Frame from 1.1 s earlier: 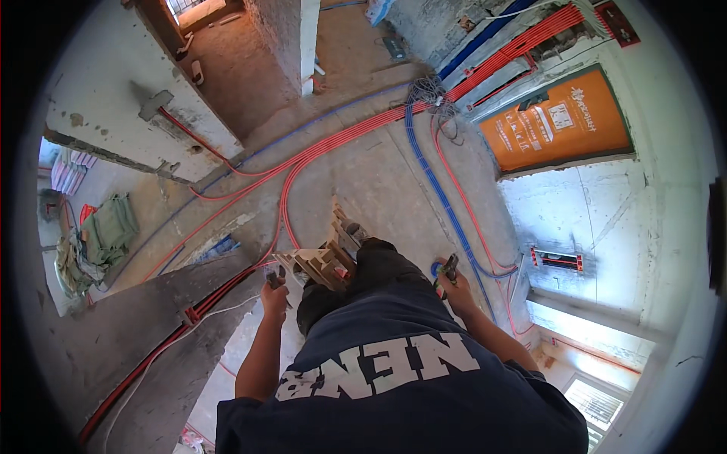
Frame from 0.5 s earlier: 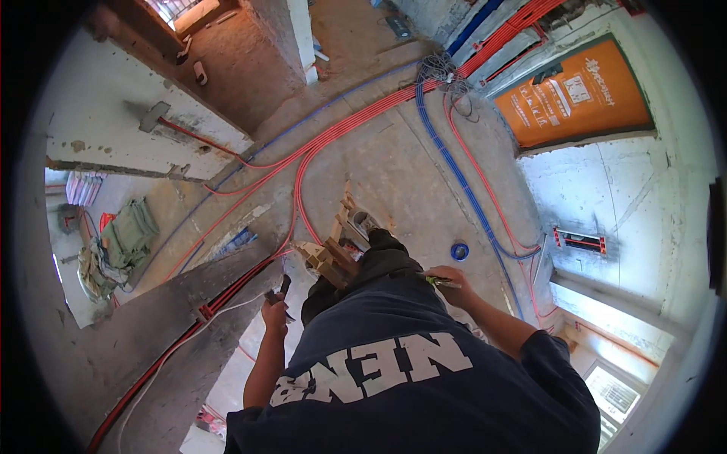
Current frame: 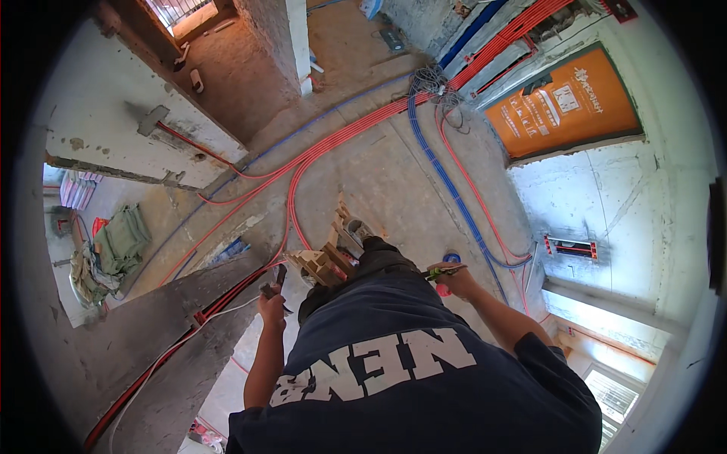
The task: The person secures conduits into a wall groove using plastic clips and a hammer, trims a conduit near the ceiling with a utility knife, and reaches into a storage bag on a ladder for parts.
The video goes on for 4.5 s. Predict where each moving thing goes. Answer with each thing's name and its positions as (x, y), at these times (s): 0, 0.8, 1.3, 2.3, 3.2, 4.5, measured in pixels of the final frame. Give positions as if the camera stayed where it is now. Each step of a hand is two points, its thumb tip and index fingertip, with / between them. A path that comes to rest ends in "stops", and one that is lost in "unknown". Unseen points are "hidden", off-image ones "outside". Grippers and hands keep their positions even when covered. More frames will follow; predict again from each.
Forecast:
hammer: (274, 288) (318, 311) (333, 320) (325, 315) stops
green and black utility knife: (444, 271) (450, 297) hidden hidden hidden hidden
red tape roll: (443, 289) (410, 248) hidden hidden hidden hidden
left hand: (279, 299)/(279, 289) (322, 316)/(324, 312) (339, 324)/(335, 318) (330, 318)/(327, 315) stops
right hand: (434, 279)/(427, 271) (421, 242)/(416, 240) (353, 268)/(348, 264) (347, 267)/(344, 263) (345, 266)/(343, 264) (353, 285)/(352, 284)

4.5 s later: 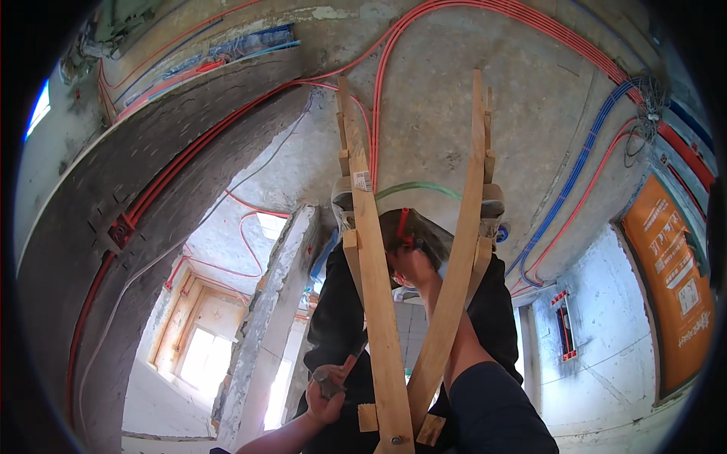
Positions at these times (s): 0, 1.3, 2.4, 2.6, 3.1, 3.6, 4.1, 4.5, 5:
hammer: (333, 381) (333, 379) (370, 305) (385, 309) (292, 362) outside outside outside hidden
red plastic conduit fittings: hidden hidden (476, 324) (502, 331) outside hidden hidden hidden outside
left hand: (341, 393)/(341, 377) (343, 393)/(342, 375) (377, 318)/(376, 304) (396, 315)/(392, 301) (298, 380)/(294, 368) outside outside outside (400, 413)/(413, 410)
right hand: (400, 255)/(400, 251) (397, 259)/(394, 250) (477, 331)/(483, 318) (501, 341)/(508, 331) outside unknown

